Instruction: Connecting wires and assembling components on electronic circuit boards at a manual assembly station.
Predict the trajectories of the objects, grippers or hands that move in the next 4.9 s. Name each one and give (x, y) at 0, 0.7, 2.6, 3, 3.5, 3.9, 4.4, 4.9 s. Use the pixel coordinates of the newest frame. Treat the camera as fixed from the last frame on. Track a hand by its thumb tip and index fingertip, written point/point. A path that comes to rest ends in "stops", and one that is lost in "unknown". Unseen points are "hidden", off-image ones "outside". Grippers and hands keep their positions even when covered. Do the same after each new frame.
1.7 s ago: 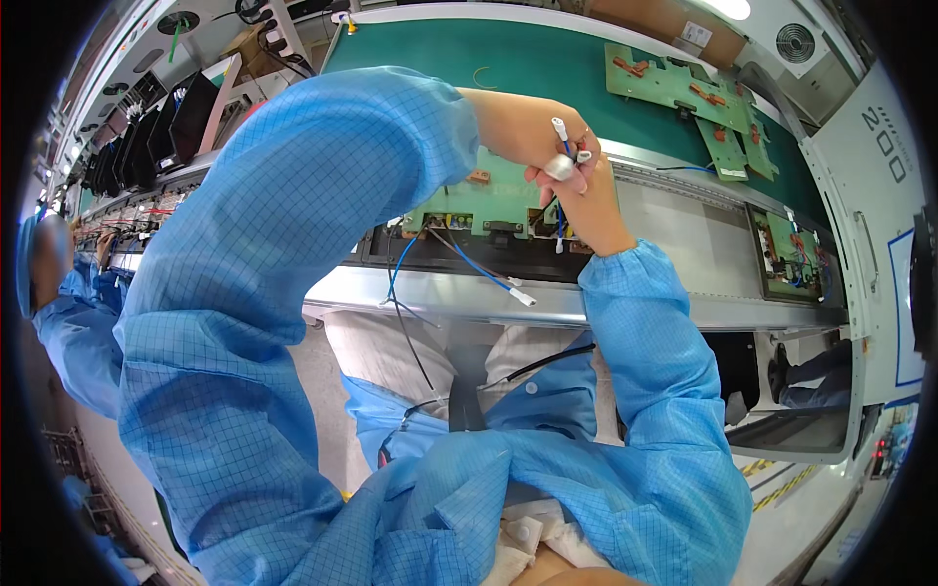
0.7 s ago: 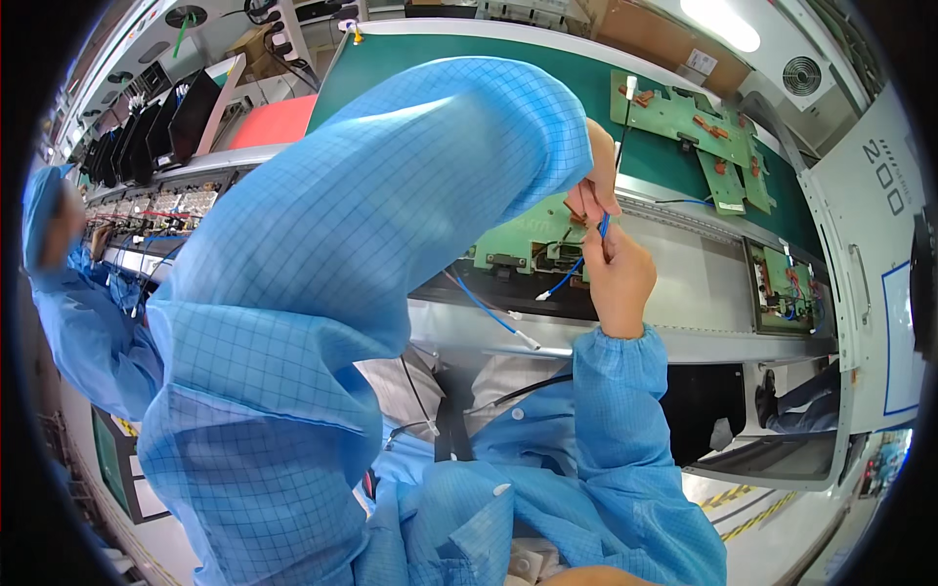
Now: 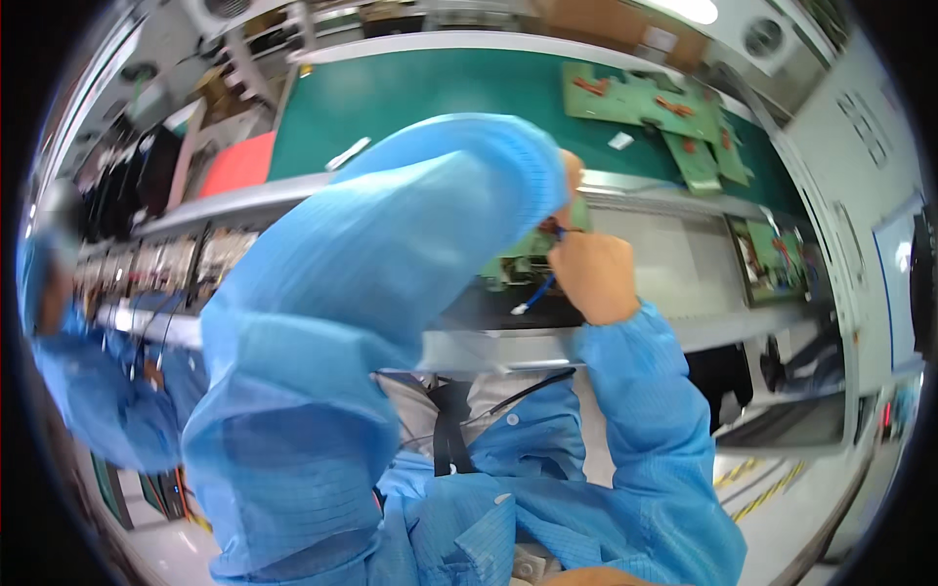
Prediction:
bundle of blue and black wires with white terminals: (557, 234) (513, 228) (541, 238) (551, 235) (551, 233) (552, 233) (562, 237) (562, 237)
left hand: (543, 230)/(535, 209) (535, 229)/(499, 215) (500, 267)/(492, 255) (503, 255)/(499, 250) (499, 250)/(494, 245) (489, 268)/(486, 266) (142, 433)/(146, 379) (382, 337)/(385, 314)
right hand: (554, 246)/(562, 258) (526, 259)/(524, 268) (531, 169)/(528, 169) (541, 176)/(542, 182) (542, 178)/(542, 185) (554, 173)/(546, 180) (636, 261)/(623, 279) (510, 293)/(474, 269)

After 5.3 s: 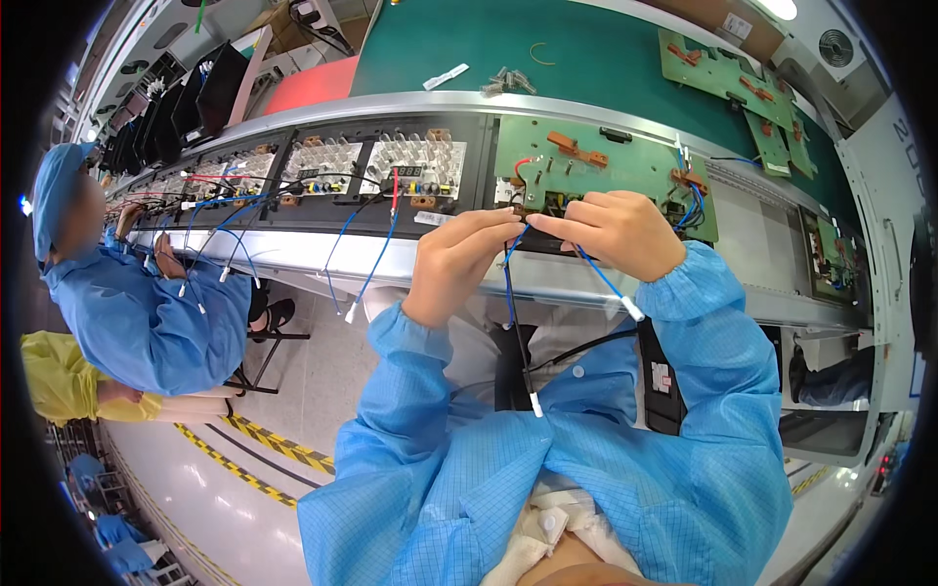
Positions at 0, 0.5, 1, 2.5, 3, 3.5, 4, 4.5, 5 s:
bundle of blue, black and red wires with white terminals: (528, 234) (529, 225) (554, 220) (559, 213) (561, 218) (562, 224) (563, 167) (561, 159) (561, 152)
left hand: (506, 243)/(519, 227) (488, 232)/(526, 212) (470, 229)/(492, 205) (527, 188)/(535, 167) (522, 179)/(521, 170) (517, 179)/(517, 170) (529, 172)/(528, 165) (529, 174)/(533, 165) (541, 189)/(555, 165)
right hand: (570, 243)/(535, 213) (535, 228)/(540, 210) (566, 199)/(564, 193) (586, 229)/(587, 192) (576, 269)/(569, 257) (555, 236)/(562, 208) (565, 178)/(564, 172) (560, 169)/(558, 160) (559, 164)/(559, 149)

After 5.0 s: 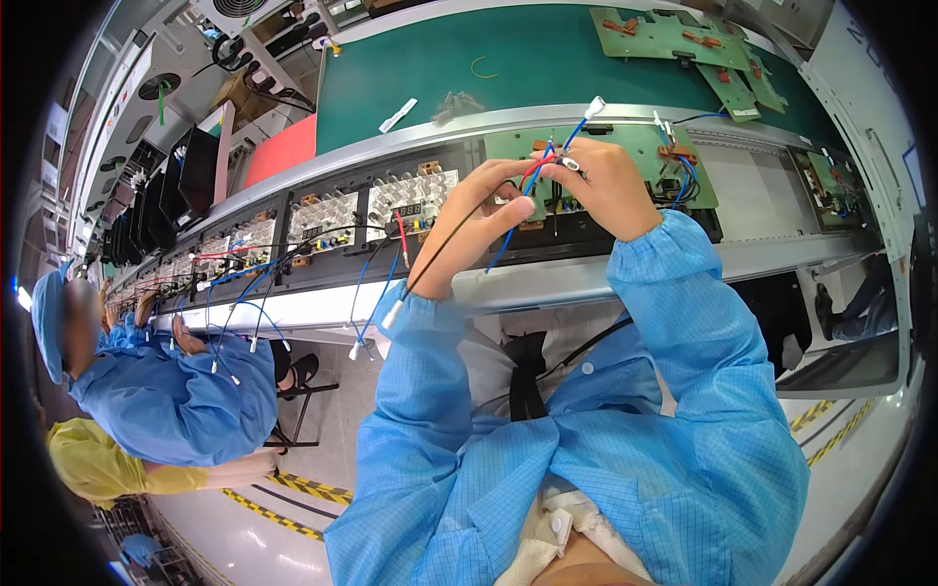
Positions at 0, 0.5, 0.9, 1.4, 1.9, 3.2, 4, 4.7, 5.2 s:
bundle of blue, black and red wires with white terminals: (544, 161) (555, 160) (555, 159) (570, 154) (585, 138) (579, 140) (572, 155) (579, 150) (585, 158)
left hand: (534, 200)/(542, 173) (559, 186)/(545, 160) (571, 179)/(567, 163) (580, 183)/(567, 166) (575, 177)/(574, 154) (577, 198)/(573, 187) (577, 204)/(572, 193) (577, 201)/(570, 187) (584, 207)/(574, 193)
right hand: (545, 171)/(542, 157) (562, 161)/(551, 167) (559, 184)/(561, 165) (568, 137)/(571, 140) (578, 133)/(592, 143) (572, 138)/(578, 141) (566, 148)/(570, 143) (569, 130)/(563, 131) (587, 148)/(576, 140)

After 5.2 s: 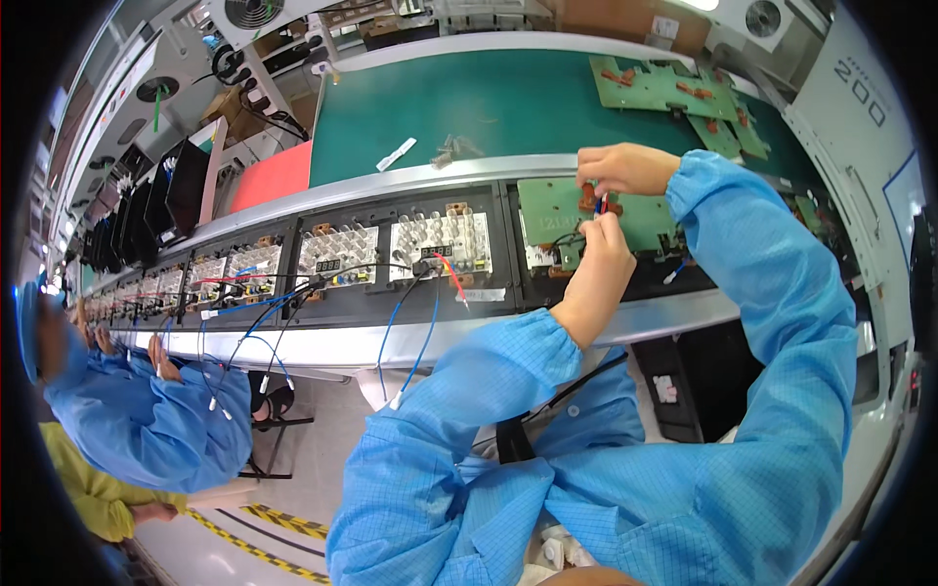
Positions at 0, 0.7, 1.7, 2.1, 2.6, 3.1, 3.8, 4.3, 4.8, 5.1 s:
left hand: (597, 252)/(587, 239) (604, 250)/(594, 232) (568, 237)/(566, 233) (588, 285)/(577, 282) (548, 298)/(550, 291) (528, 306)/(535, 292) (518, 321)/(530, 299) (515, 315)/(528, 298) (508, 318)/(521, 302) (509, 317)/(519, 302)
right hand: (600, 195)/(590, 187) (620, 199)/(611, 193) (608, 244)/(599, 227) (618, 280)/(619, 269) (606, 273)/(609, 275) (594, 253)/(593, 248) (580, 258)/(583, 261) (581, 248)/(584, 250) (578, 249)/(584, 253) (582, 247)/(592, 248)

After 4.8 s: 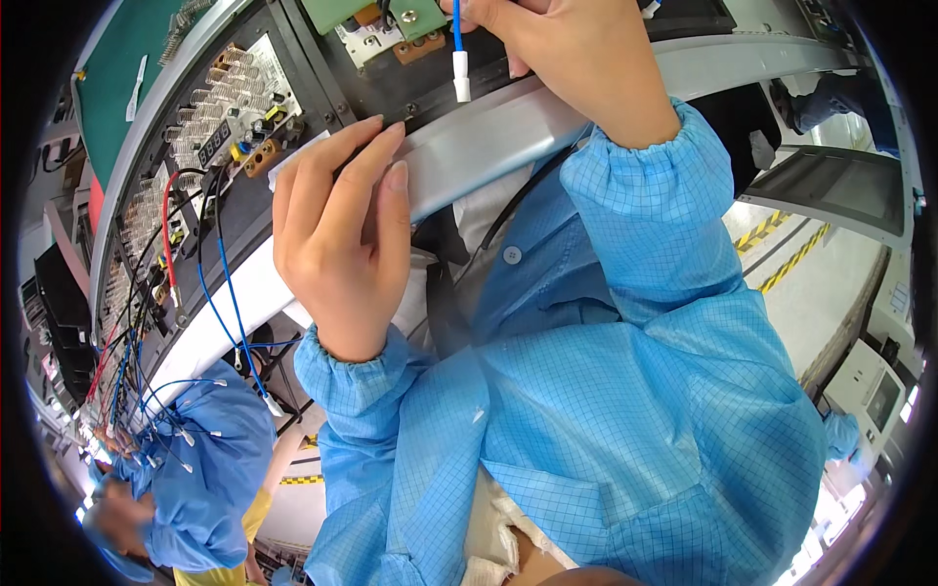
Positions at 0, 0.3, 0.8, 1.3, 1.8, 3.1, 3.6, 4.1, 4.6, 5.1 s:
black carrier tray with circuit boards and green cover: (418, 37) (418, 37) (418, 37) (418, 37) (418, 37) outside outside outside stops
bundle of blue, black and red wires with white terminals: (457, 22) (457, 22) (457, 22) (457, 22) (457, 22) (457, 22) (457, 22) outside outside outside
left hand: (387, 170)/(394, 135) (387, 170)/(392, 137) (389, 177)/(396, 146) (391, 183)/(400, 149) (405, 196)/(407, 157) (445, 230)/(390, 153) (544, 187)/(524, 89) (548, 180)/(538, 88) (528, 207)/(525, 141) (522, 212)/(520, 152)
right hand: (466, 1)/(482, 4) outside (449, 0)/outside (450, 25)/(469, 8) (456, 24)/(489, 24) (708, 1)/outside outside outside outside outside

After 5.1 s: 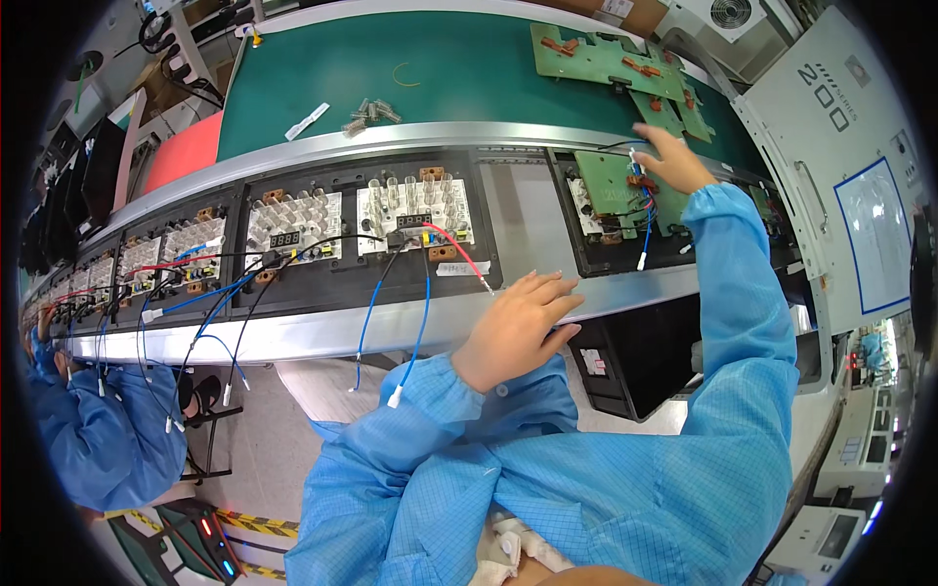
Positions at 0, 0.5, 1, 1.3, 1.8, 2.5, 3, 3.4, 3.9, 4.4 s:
bundle of blue, black and red wires with white terminals: (646, 193) (647, 197) (646, 198) (645, 198) (710, 201) (710, 201) (710, 201) (710, 201) (710, 201) hidden
green cover plate with orange clamps: (608, 63) (608, 63) (608, 63) (608, 63) (608, 63) (608, 63) (608, 63) (608, 63) (608, 63) (588, 57)
left hand: (574, 328)/(578, 299) (566, 337)/(577, 305) (562, 339)/(572, 309) (561, 341)/(571, 311) (564, 337)/(572, 310) (474, 411)/(481, 405) (254, 430)/(267, 453) (273, 409)/(282, 418) (318, 342)/(328, 330) (322, 341)/(329, 328)
right hand: (640, 142)/(642, 146) (643, 243)/(629, 253) (647, 229)/(637, 250) (639, 232)/(633, 249) (609, 265)/(599, 266) (621, 237)/(611, 227) (622, 237)/(623, 236) (633, 246)/(636, 244) (642, 216)/(635, 213) (585, 56)/(573, 56)

